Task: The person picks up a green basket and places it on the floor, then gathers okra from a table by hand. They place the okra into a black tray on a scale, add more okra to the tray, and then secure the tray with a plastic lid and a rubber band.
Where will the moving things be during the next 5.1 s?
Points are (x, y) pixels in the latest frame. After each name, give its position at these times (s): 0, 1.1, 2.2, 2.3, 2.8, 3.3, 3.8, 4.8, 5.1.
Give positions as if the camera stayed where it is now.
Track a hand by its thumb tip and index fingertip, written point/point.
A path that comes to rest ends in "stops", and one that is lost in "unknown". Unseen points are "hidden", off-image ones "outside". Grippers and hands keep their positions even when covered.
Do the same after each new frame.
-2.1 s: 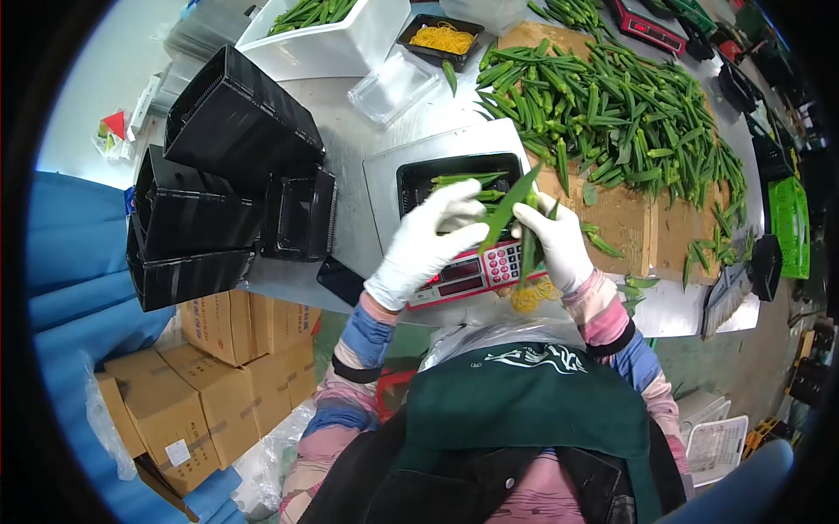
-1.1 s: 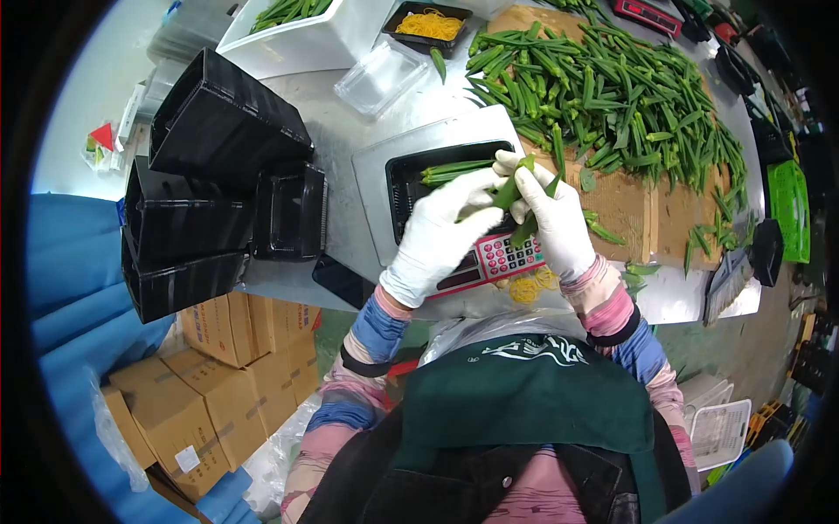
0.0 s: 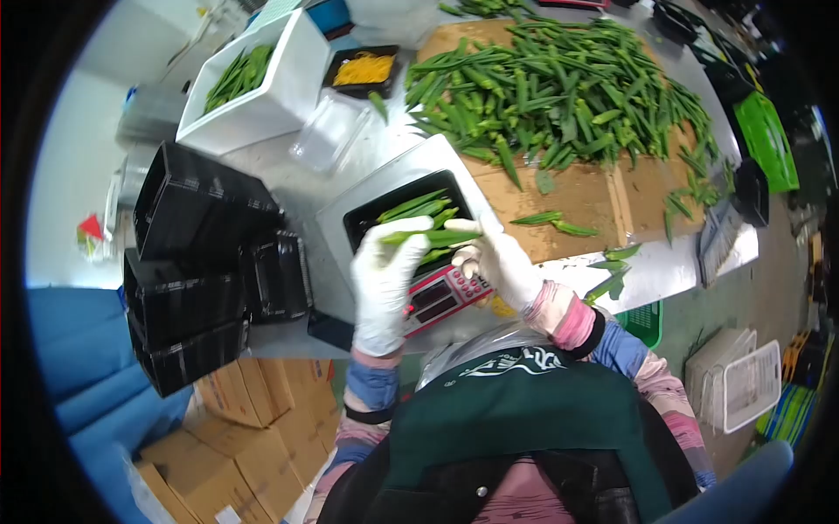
okra pod: (574, 228) (593, 229) (597, 259) (608, 277) hidden hidden hidden hidden hidden
left hand: (423, 239)/(420, 222) (542, 238)/(541, 214) (555, 225)/(544, 192) (562, 238)/(552, 206) (605, 257)/(603, 246) (616, 222)/(611, 204) (615, 159)/(607, 119) (583, 262)/(579, 234) (582, 273)/(580, 247)
right hand: (481, 215)/(448, 228) (595, 219)/(582, 217) (588, 265)/(593, 258) (601, 285)/(604, 276) (672, 240)/(672, 238) (631, 111)/(641, 103) (612, 138)/(617, 116) (633, 239)/(632, 236) (611, 236)/(614, 229)

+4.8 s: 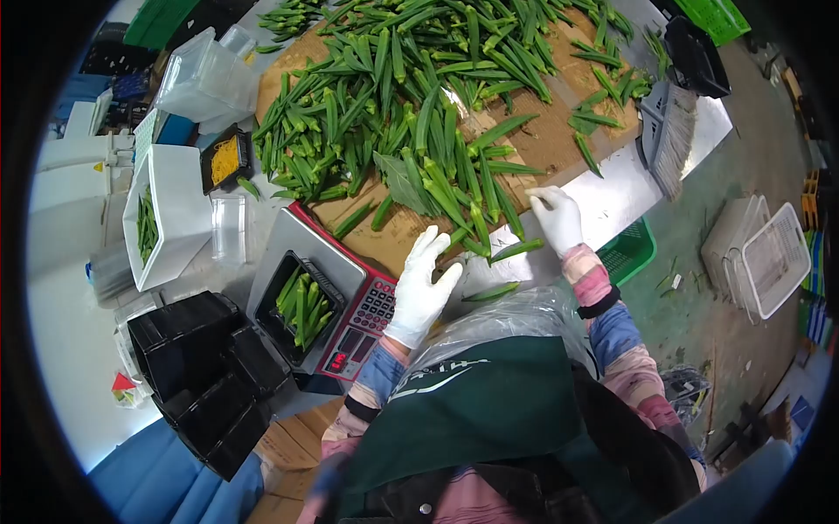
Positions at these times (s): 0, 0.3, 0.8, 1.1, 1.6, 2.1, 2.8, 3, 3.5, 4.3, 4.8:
bunch of okra pods: (516, 249) (516, 249) (506, 239) (482, 249) (440, 289) (410, 290) (441, 295) (428, 295) (426, 293) (424, 288) (424, 283)
okra pod: hidden hidden hidden hidden (471, 242) (471, 242) (489, 240) (490, 235) (534, 296) hidden hidden
okra pod: hidden hidden hidden hidden hidden hidden (492, 192) (492, 192) (492, 192) (482, 225) (440, 285)
left hand: (457, 270)/(444, 239) (457, 284)/(447, 255) (469, 253)/(482, 240) (453, 262)/(452, 233) (429, 273)/(438, 254) (421, 272)/(427, 254) (435, 278)/(446, 266) (430, 278)/(436, 265) (427, 278)/(437, 261) (427, 272)/(440, 259) (439, 273)/(444, 266)
right hand: (532, 200)/(531, 195) (509, 203)/(514, 190) (520, 241)/(506, 221) (532, 254)/(506, 252) (485, 264)/(482, 270) (498, 232)/(496, 231) (493, 247)/(498, 237) (499, 243)/(495, 237) (549, 267)/(548, 266) (497, 241)/(491, 256) (465, 271)/(473, 274)

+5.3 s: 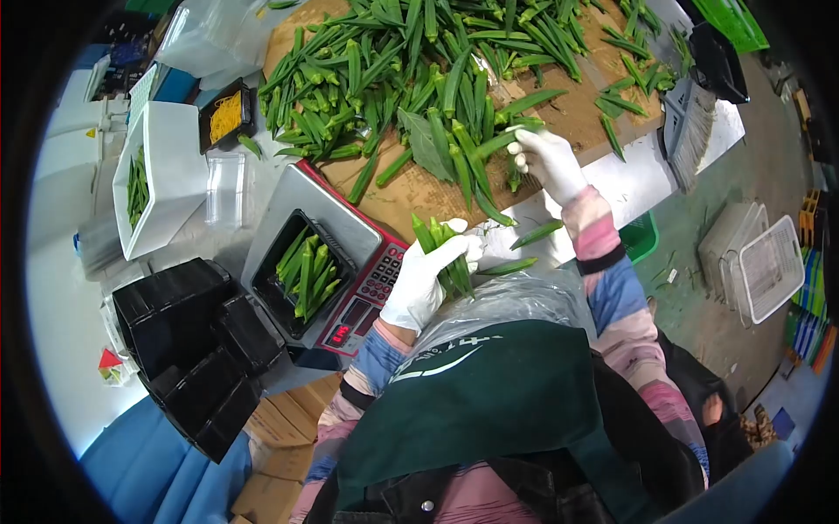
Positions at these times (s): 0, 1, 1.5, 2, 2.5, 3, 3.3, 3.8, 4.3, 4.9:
bunch of okra pods: (444, 253) (443, 251) (451, 247) (449, 248) (455, 245) (458, 240) (443, 246) (448, 242) stops
okra pod: hidden (503, 167) (526, 189) (537, 189) (509, 201) (474, 231) hidden hidden hidden hidden
okra pod: (544, 142) (544, 142) (544, 142) (544, 142) (544, 142) (544, 142) (525, 139) (545, 160) (464, 243) hidden
okra pod: hidden hidden hidden hidden hidden hidden hidden hidden (525, 120) (541, 146)
left hand: (458, 239)/(462, 229) (456, 245)/(455, 221) (461, 240)/(458, 219) (457, 241)/(457, 220) (465, 237)/(467, 218) (472, 235)/(477, 215) (448, 228)/(453, 212) (454, 226)/(459, 212) (443, 221)/(448, 201) (437, 221)/(448, 204)
right hand: (521, 134)/(509, 132) (528, 160)/(518, 144) (536, 202)/(544, 188) (557, 191)/(532, 214) (528, 208)/(519, 228) (476, 252)/(483, 277) (544, 158)/(546, 146) (573, 191)/(552, 199) (492, 229)/(492, 236) (581, 152)/(575, 159)

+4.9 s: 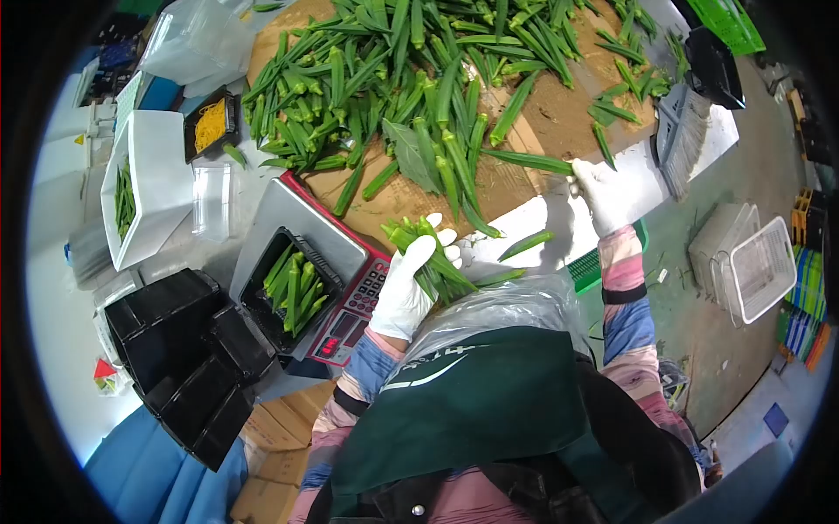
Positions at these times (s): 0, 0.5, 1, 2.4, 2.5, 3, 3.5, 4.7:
bunch of okra pods: (429, 255) (438, 260) (451, 263) (422, 260) (420, 260) (418, 257) (424, 258) (411, 259)
okra pod: (530, 161) (518, 189) (477, 257) hidden hidden hidden hidden hidden
okra pod: hidden hidden (478, 148) (478, 148) (478, 148) (513, 164) (516, 198) (430, 234)
left hand: (422, 240)/(434, 220) (443, 252)/(447, 224) (465, 268)/(469, 237) (416, 251)/(436, 233) (411, 252)/(434, 231) (404, 245)/(432, 229) (408, 245)/(431, 220) (415, 250)/(422, 214)
right hand: (571, 165)/(566, 171) (564, 194)/(556, 190) (468, 237)/(467, 227) (454, 244)/(463, 247) (469, 185)/(488, 181) (527, 178)/(502, 175) (529, 213)/(494, 210) (443, 288)/(432, 242)

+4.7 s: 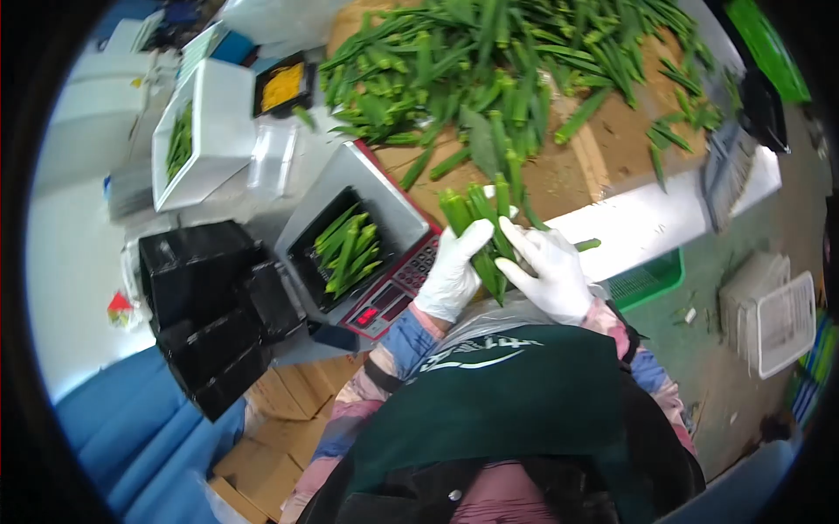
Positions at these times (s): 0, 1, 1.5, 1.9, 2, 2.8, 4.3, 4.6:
bunch of okra pods: (478, 233) (289, 251) (296, 260) (246, 281) (229, 300) (228, 350) (271, 282) (270, 285)
left hand: (486, 223)/(494, 195) (307, 258)/(296, 220) (314, 276)/(302, 238) (271, 276)/(255, 256) (254, 292)/(236, 274) (242, 337)/(232, 322) (286, 279)/(275, 273) (285, 280)/(274, 276)
right hand: (503, 267)/(501, 221) (486, 258)/(473, 233) (490, 251)/(478, 233) (500, 248)/(488, 230) (500, 245)/(489, 228) (410, 292)/(405, 273) (333, 260)/(339, 254) (329, 256)/(332, 250)

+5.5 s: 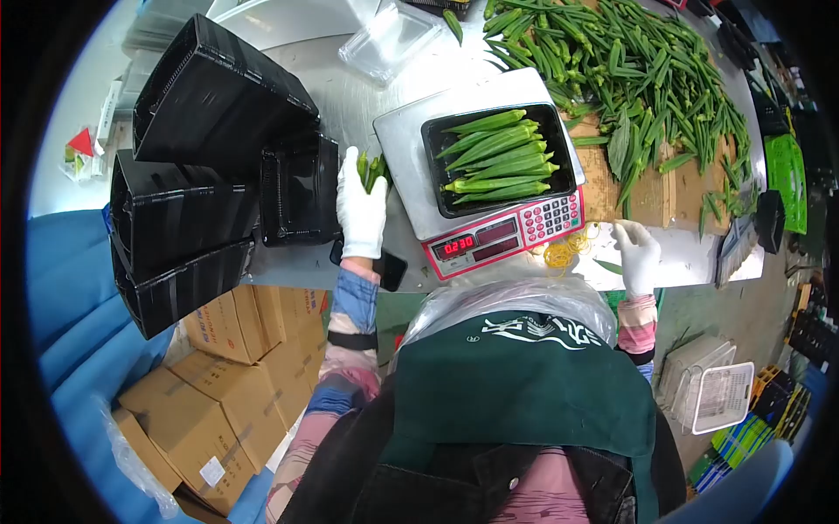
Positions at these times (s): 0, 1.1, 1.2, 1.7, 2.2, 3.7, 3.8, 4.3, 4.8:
clear plastic lid: (389, 39) (370, 51) (379, 49) (386, 50) (387, 48) (389, 48) (388, 49) (384, 50) (381, 56)
left hand: (380, 182)/(353, 149) (376, 66)/(374, 53) (390, 47)/(394, 42) (399, 59)/(397, 63) (402, 57)/(397, 57) (406, 62)/(403, 55) (403, 59)/(403, 54) (395, 47)/(388, 36) (389, 44)/(380, 42)
right hand: (617, 226)/(616, 224) (602, 221)/(604, 222) (606, 220)/(606, 221) (608, 221)/(606, 223) (606, 228)/(604, 230) (600, 232)/(598, 232) stops

